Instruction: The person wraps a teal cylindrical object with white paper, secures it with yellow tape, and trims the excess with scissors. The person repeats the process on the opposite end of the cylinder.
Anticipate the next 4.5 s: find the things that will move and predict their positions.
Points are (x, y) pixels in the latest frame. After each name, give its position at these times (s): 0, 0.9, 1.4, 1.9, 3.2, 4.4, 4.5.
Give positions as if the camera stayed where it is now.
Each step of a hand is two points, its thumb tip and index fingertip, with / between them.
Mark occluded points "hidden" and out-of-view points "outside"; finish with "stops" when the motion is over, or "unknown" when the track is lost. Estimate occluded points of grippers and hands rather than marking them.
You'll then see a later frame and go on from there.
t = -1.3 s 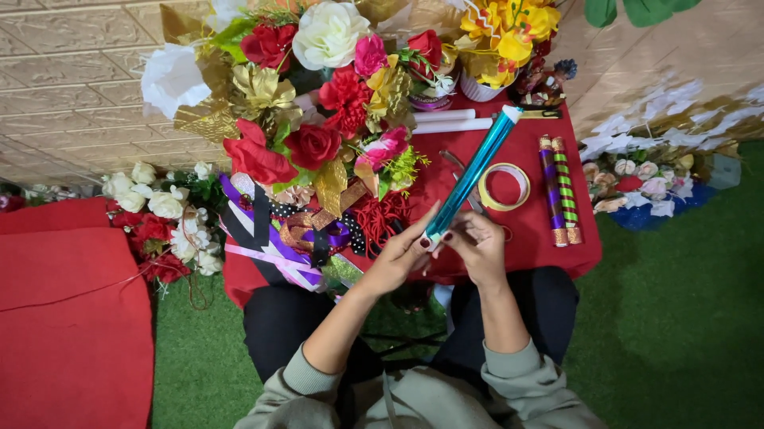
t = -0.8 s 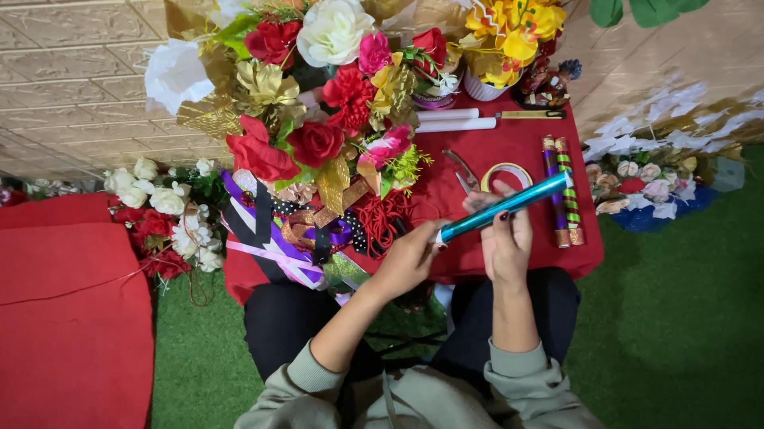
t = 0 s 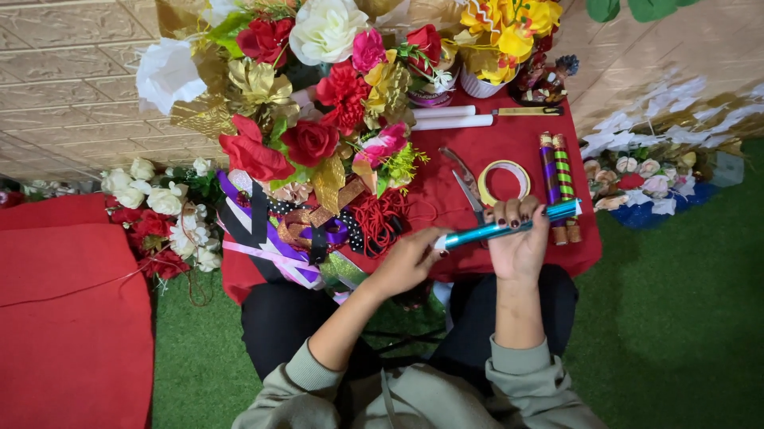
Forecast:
teal foil-wrapped tube: (507, 225) (493, 203) (435, 225) (411, 238) (412, 237) (378, 272) (378, 260)
red and black handled scissors: (473, 200) (473, 200) (473, 200) (473, 200) (473, 200) (473, 213) (457, 219)
left hand: (444, 253)/(454, 235) (436, 237)/(425, 216) (415, 225)/(424, 201) (377, 205)/(371, 174) (408, 236)/(415, 219) (389, 245)/(412, 252) (398, 236)/(412, 234)
right hand: (545, 204)/(527, 223) (457, 211)/(466, 203) (424, 255)/(420, 223) (418, 265)/(402, 246) (406, 259)/(403, 240) (487, 245)/(492, 231) (485, 248)/(483, 225)

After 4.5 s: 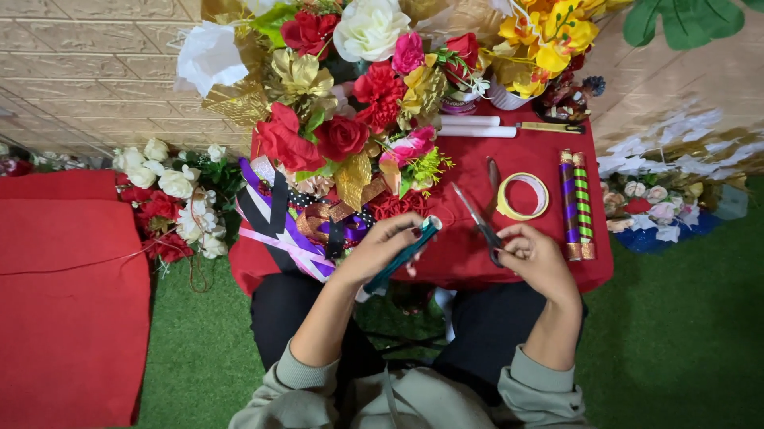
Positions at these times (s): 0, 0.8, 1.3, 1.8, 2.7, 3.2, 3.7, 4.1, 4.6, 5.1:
teal foil-wrapped tube: (398, 260) (386, 240) (385, 239) (384, 239) (428, 242) (424, 234) (406, 217) (416, 231) (418, 243) (418, 248)
red and black handled scissors: (481, 225) (477, 246) (475, 244) (480, 239) (488, 210) stops
left hand: (419, 238)/(433, 237) (419, 227)/(426, 212) (420, 225)/(425, 211) (420, 226)/(423, 212) (401, 205)/(403, 200) (389, 199)/(390, 195) (379, 196)/(389, 174) (405, 212)/(410, 198) (400, 207)/(401, 188) (400, 205)/(412, 190)
right hand: (500, 257)/(498, 235) (487, 273)/(487, 244) (494, 269)/(488, 243) (499, 267)/(497, 240) (489, 240)/(489, 237) (486, 226)/(471, 233) (437, 255)/(426, 266) (420, 265)/(410, 247) (414, 263)/(405, 256) (409, 265)/(411, 268)

